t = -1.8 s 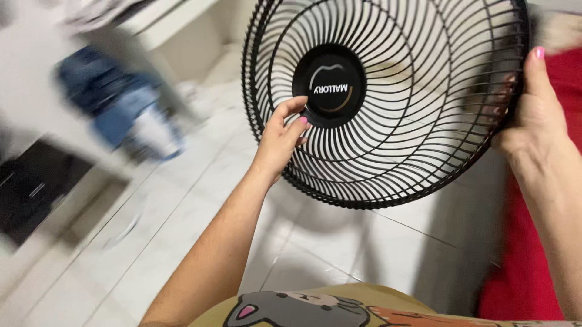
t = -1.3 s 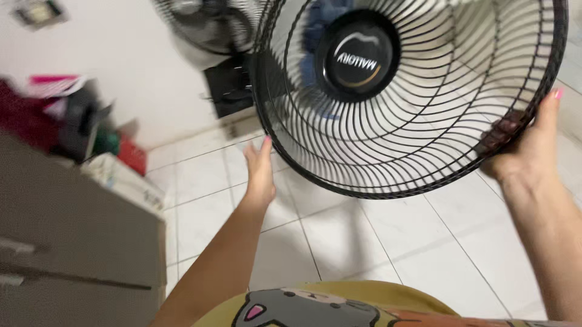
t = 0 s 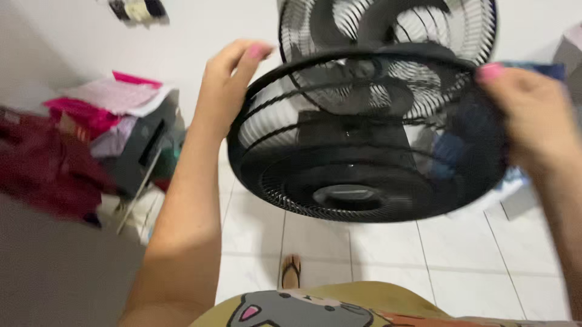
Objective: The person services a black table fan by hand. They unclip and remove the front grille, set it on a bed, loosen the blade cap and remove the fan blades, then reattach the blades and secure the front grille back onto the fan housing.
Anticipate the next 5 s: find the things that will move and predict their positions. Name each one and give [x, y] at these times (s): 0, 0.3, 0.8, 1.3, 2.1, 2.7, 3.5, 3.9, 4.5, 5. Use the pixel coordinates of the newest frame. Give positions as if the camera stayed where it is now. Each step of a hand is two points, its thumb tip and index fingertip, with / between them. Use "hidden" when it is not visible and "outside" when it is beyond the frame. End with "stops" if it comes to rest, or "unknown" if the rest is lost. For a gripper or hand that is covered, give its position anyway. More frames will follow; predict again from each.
black front fan grille: [364, 145] [367, 93] [379, 74] [377, 69] [378, 61] [373, 69] [375, 62] [378, 63] [376, 58] [378, 63]
left hand: [258, 54]/[268, 52] [256, 35]/[269, 49] [288, 12]/[298, 23] [298, 6]/[301, 15] outside outside outside outside outside outside
right hand: [490, 75]/[480, 88] [523, 23]/[500, 42] [475, 48]/[517, 7] [465, 52]/[509, 23] [461, 45]/[504, 21] [453, 63]/[498, 42] [458, 51]/[498, 34] [476, 43]/[504, 41] [495, 15]/[505, 24] [495, 5]/[503, 14]

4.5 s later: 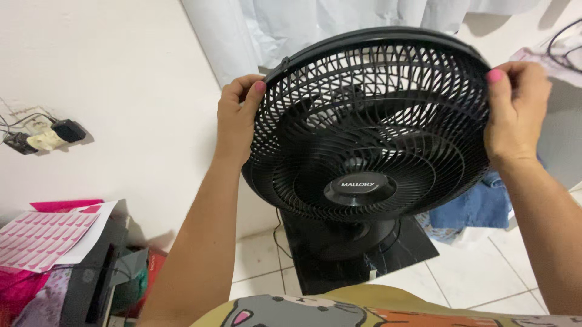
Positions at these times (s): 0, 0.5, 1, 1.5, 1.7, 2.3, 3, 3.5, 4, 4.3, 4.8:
black front fan grille: [366, 136] [369, 140] [366, 142] [363, 142] [366, 145] [367, 147] [372, 148] [371, 149] [374, 148] [374, 159] [366, 156]
left hand: [261, 82]/[263, 80] [263, 76]/[267, 76] [260, 73]/[263, 71] [262, 74]/[266, 71] [260, 76]/[265, 72] [278, 68]/[280, 66] [297, 58]/[301, 49] [300, 58]/[310, 49] [354, 49]/[347, 30] [472, 62]/[460, 52] [449, 33]/[445, 10]
right hand: [494, 74]/[501, 78] [482, 59]/[488, 64] [466, 51]/[464, 44] [462, 53]/[455, 39] [466, 60]/[457, 45] [470, 64]/[463, 50] [472, 61]/[462, 42] [475, 62]/[469, 48] [475, 66]/[469, 52] [483, 73]/[485, 60] [474, 75]/[474, 58]

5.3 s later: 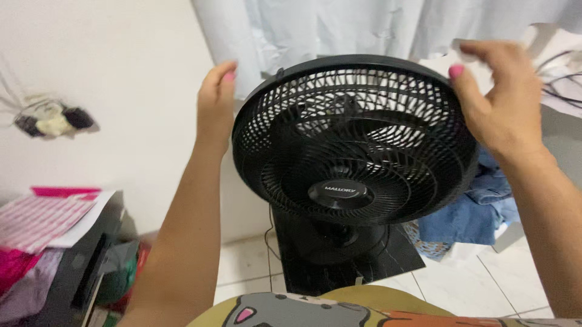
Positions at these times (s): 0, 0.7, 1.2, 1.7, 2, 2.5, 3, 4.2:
black front fan grille: [350, 153] [301, 140] [352, 141] [350, 140] [348, 159] [348, 159] [348, 159] [369, 141]
left hand: [230, 76]/[237, 67] [273, 149]/[273, 135] [298, 162]/[299, 151] [300, 161]/[301, 153] [300, 226]/[309, 218] [362, 299]/[373, 293] [457, 266]/[468, 258] [409, 232]/[401, 225]
right hand: [464, 76]/[469, 57] [275, 78]/[281, 73] [296, 147]/[301, 135] [294, 149]/[298, 136] [253, 180]/[257, 175] [364, 290]/[372, 297] [460, 278]/[454, 284] [394, 193]/[394, 180]

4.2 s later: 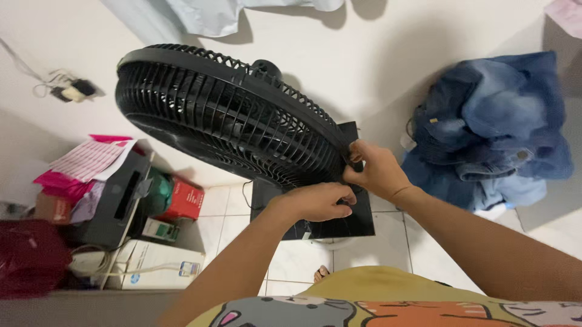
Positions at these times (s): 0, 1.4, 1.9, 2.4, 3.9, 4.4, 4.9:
black front fan grille: [232, 127] [242, 131] [252, 134] [253, 130] [161, 128] [161, 128] [161, 167]
left hand: [348, 213]/[351, 203] [315, 205]/[315, 204] [312, 210]/[319, 212] [311, 215]/[320, 218] [259, 198]/[269, 195] [278, 156]/[289, 167] [308, 169]/[318, 195]
right hand: [347, 168]/[352, 152] [328, 159]/[324, 162] [332, 145]/[332, 150] [329, 151]/[330, 156] [268, 198]/[275, 198] [284, 205]/[291, 208] [274, 231]/[274, 236]

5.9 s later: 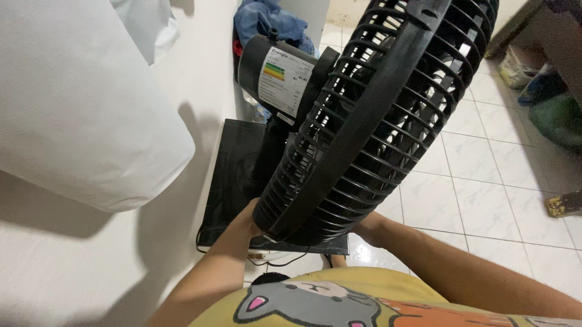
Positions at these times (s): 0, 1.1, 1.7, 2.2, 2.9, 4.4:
black front fan grille: [396, 141] [394, 135] [353, 80] stops
left hand: [275, 194]/[289, 199] [276, 191]/[287, 198] [323, 207]/[314, 194] [322, 192]/[289, 169] [439, 246]/[422, 232] outside
right hand: [329, 218]/[323, 218] [335, 215]/[327, 213] [333, 195]/[325, 204] [329, 146]/[316, 157] [474, 231]/[452, 239] outside

